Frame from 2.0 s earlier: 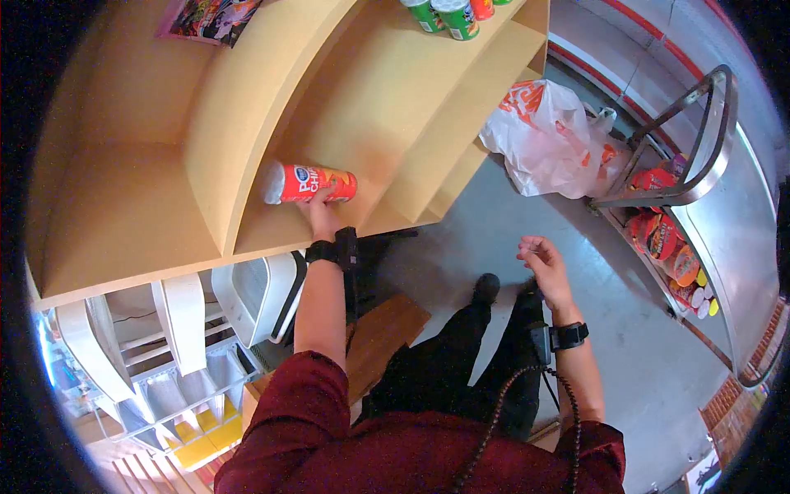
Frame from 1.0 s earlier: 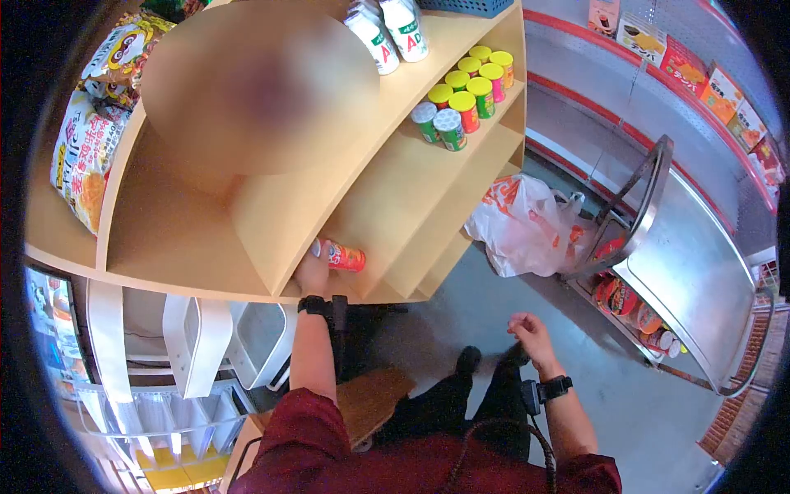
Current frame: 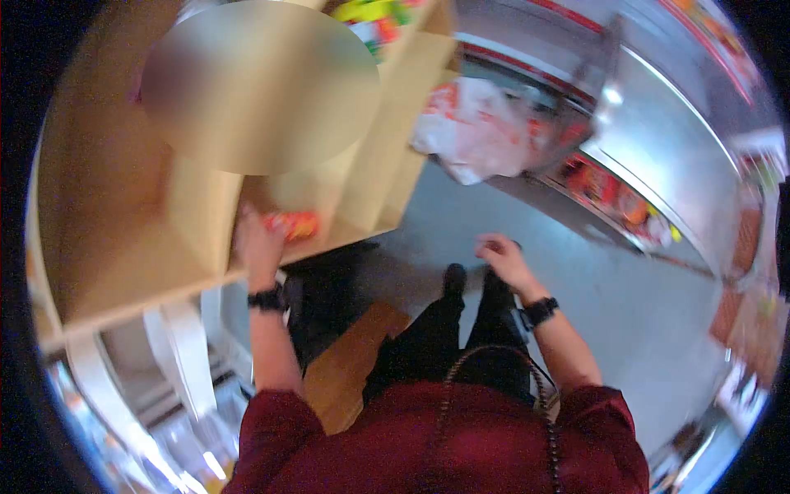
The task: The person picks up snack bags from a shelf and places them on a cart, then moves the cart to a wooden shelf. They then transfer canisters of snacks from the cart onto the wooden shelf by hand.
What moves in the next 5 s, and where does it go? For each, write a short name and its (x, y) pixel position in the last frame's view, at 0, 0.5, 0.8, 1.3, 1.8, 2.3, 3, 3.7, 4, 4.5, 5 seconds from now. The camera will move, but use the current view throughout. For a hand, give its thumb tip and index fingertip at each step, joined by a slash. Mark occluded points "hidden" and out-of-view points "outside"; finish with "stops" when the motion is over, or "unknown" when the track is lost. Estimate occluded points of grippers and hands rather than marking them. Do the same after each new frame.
red potato chip canister: (286, 226) (270, 232) (270, 232) (270, 232) (270, 232) (270, 232) (270, 232) (270, 232) (270, 232) (270, 232) (285, 230)
red potato chip canister: hidden hidden hidden (659, 244) (634, 234) (581, 215) (455, 204) (302, 226) (304, 216) (294, 214) (283, 186)
purple potato chip canister: hidden hidden hidden (649, 227) (649, 227) (653, 243) (519, 175) (318, 129) (294, 137) stops
left hand: (284, 226)/(259, 208) (548, 260)/(550, 243) (613, 233)/(614, 223) (621, 224)/(625, 221) (628, 251)/(636, 227) (584, 236)/(581, 204) (442, 203)/(432, 193) (325, 227)/(289, 219) (326, 223)/(294, 210) (314, 213)/(277, 205) (267, 234)/(249, 216)
right hand: (480, 252)/(479, 243) (584, 282)/(585, 283) (639, 266)/(647, 264) (655, 244)/(667, 251) (651, 243)/(662, 243) (642, 238)/(653, 239) (519, 180)/(517, 163) (326, 156)/(331, 118) (304, 157)/(302, 122) (323, 215)/(310, 175) (300, 207)/(292, 171)

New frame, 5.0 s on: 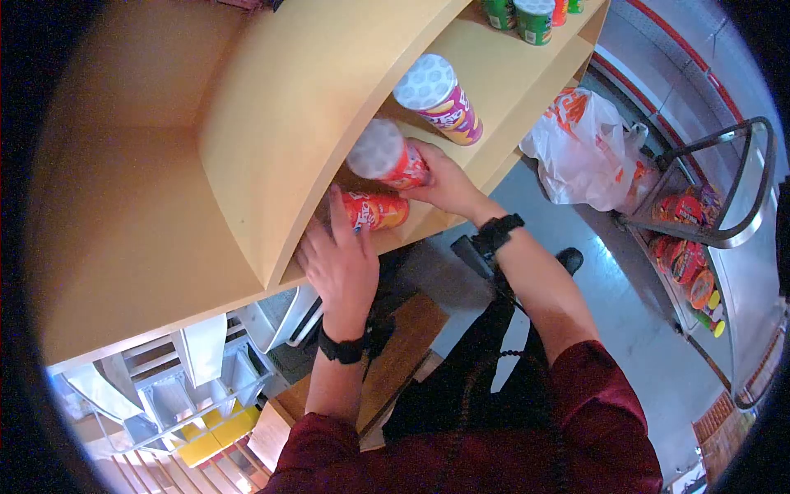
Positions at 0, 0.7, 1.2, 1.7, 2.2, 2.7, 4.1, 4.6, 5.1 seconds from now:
red potato chip canister: (367, 211) (369, 203) (361, 175) (356, 168) (372, 169) (346, 173) (358, 180) stops
red potato chip canister: (389, 158) (424, 166) (416, 164) (424, 186) (503, 191) (412, 192) (371, 214) (379, 211) (377, 212)
purple potato chip canister: (439, 100) (439, 100) (439, 100) (439, 100) (439, 100) (439, 100) (439, 100) (420, 110) (383, 149)
left hand: (355, 228)/(336, 198) (361, 207)/(325, 178) (339, 179)/(330, 168) (344, 165)/(327, 150) (349, 176)/(315, 151) (337, 177)/(322, 164) (330, 183)/(317, 169) (336, 175)/(313, 167) (329, 179)/(314, 170)
right hand: (404, 195)/(406, 142) (433, 212)/(430, 155) (428, 206)/(423, 151) (455, 225)/(435, 174) (519, 217)/(510, 182) (439, 237)/(429, 177) (366, 181)/(358, 181) (426, 148)/(446, 107) (408, 182)/(406, 136)

